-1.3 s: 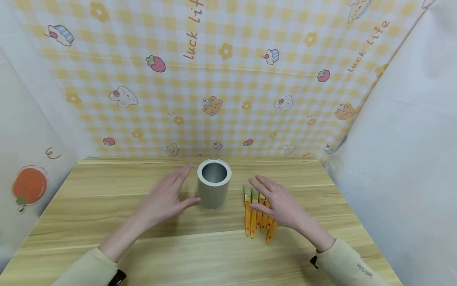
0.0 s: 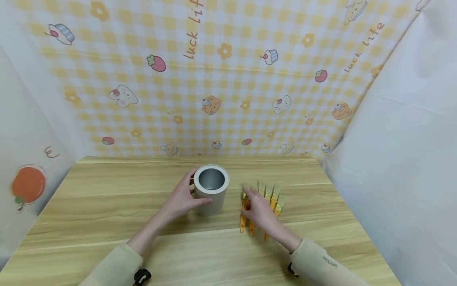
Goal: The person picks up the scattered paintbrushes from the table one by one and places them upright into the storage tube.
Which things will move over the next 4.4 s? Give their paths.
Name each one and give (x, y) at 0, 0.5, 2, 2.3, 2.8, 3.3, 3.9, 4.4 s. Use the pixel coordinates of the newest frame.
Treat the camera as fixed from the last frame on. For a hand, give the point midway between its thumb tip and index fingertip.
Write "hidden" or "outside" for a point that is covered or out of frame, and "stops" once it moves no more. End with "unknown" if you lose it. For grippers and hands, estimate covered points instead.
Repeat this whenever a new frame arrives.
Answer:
gray cylindrical storage tube: (211, 190) (208, 204) (206, 213) (206, 212) (209, 210) stops
orange-handled paintbrush: (244, 207) (241, 207) (214, 185) (213, 191) (204, 201) stops
orange-handled paintbrush: (252, 222) (252, 222) (252, 222) (252, 222) (252, 222) (252, 222) (248, 208) (246, 207)
left hand: (205, 185) (201, 198) (198, 209) (199, 208) (200, 206) (201, 204) stops
right hand: (240, 201) (238, 200) (209, 182) (210, 184) (237, 175) (250, 192) (249, 198) (244, 200)

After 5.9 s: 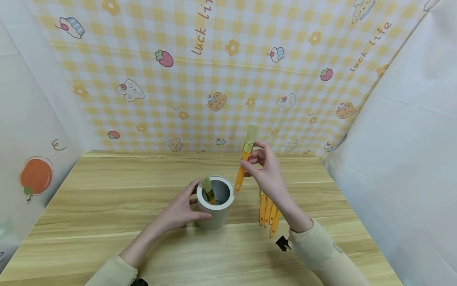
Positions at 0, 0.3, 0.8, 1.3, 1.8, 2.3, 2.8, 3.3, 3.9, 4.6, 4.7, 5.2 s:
orange-handled paintbrush: (246, 156) (235, 165) (225, 183) (215, 192) stops
orange-handled paintbrush: (263, 203) (263, 203) (263, 203) (263, 203) (263, 203) (263, 202) (261, 199) (260, 196) (257, 190) (257, 157) (254, 153) (234, 164)
right hand: (243, 154) (232, 162) (224, 175) (240, 167) (256, 177) (260, 188) (258, 192) (256, 193) (257, 190) (253, 157) (250, 154) (231, 163)

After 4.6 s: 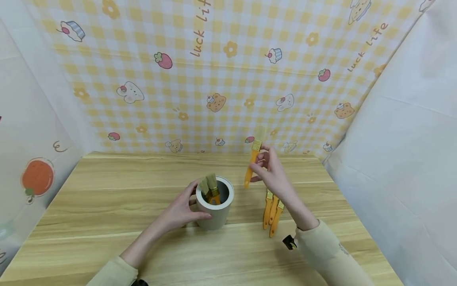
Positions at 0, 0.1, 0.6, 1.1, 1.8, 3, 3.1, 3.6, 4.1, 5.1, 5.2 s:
orange-handled paintbrush: (254, 156) (251, 152) (233, 163) (225, 180) (217, 190) stops
orange-handled paintbrush: (268, 206) (268, 206) (268, 206) (268, 206) (268, 206) (268, 206) (268, 206) (268, 202) (267, 203) (267, 195) (266, 185)
right hand: (251, 157) (248, 154) (230, 163) (223, 177) (239, 167) (270, 189) (269, 191) (266, 198) (263, 198) (266, 190) (265, 183)

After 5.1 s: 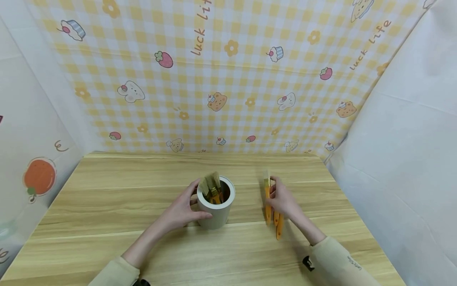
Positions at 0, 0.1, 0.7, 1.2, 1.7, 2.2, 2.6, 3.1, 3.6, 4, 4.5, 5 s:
orange-handled paintbrush: (268, 195) (267, 185) (250, 159) (232, 168) (227, 180) (220, 190) stops
orange-handled paintbrush: (276, 217) (276, 217) (276, 217) (276, 217) (276, 217) (276, 217) (276, 217) (276, 217) (280, 202) (278, 201) stops
right hand: (267, 189) (266, 183) (248, 157) (230, 165) (226, 176) (238, 170) (260, 170) (275, 186) (277, 196) stops

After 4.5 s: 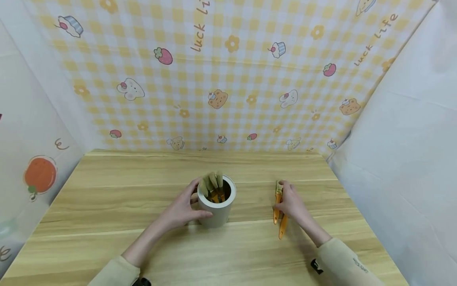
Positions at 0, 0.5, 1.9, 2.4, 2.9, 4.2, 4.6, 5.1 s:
orange-handled paintbrush: (278, 201) (277, 200) (255, 158) (232, 169) (229, 178) (224, 190) stops
right hand: (276, 196) (276, 196) (252, 156) (231, 164) (228, 174) (282, 185) (289, 201) (286, 210)

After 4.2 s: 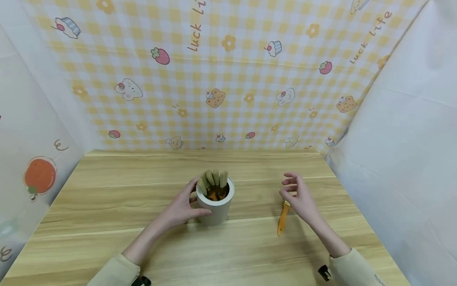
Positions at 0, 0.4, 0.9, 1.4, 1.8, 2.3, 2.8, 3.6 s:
orange-handled paintbrush: (285, 211) (285, 211) (284, 211) (283, 211) (282, 206) (272, 176) (239, 159) (220, 178)
right hand: (280, 183) (288, 199) (284, 208) (284, 207) (284, 202) (273, 173) (239, 156) (223, 173)

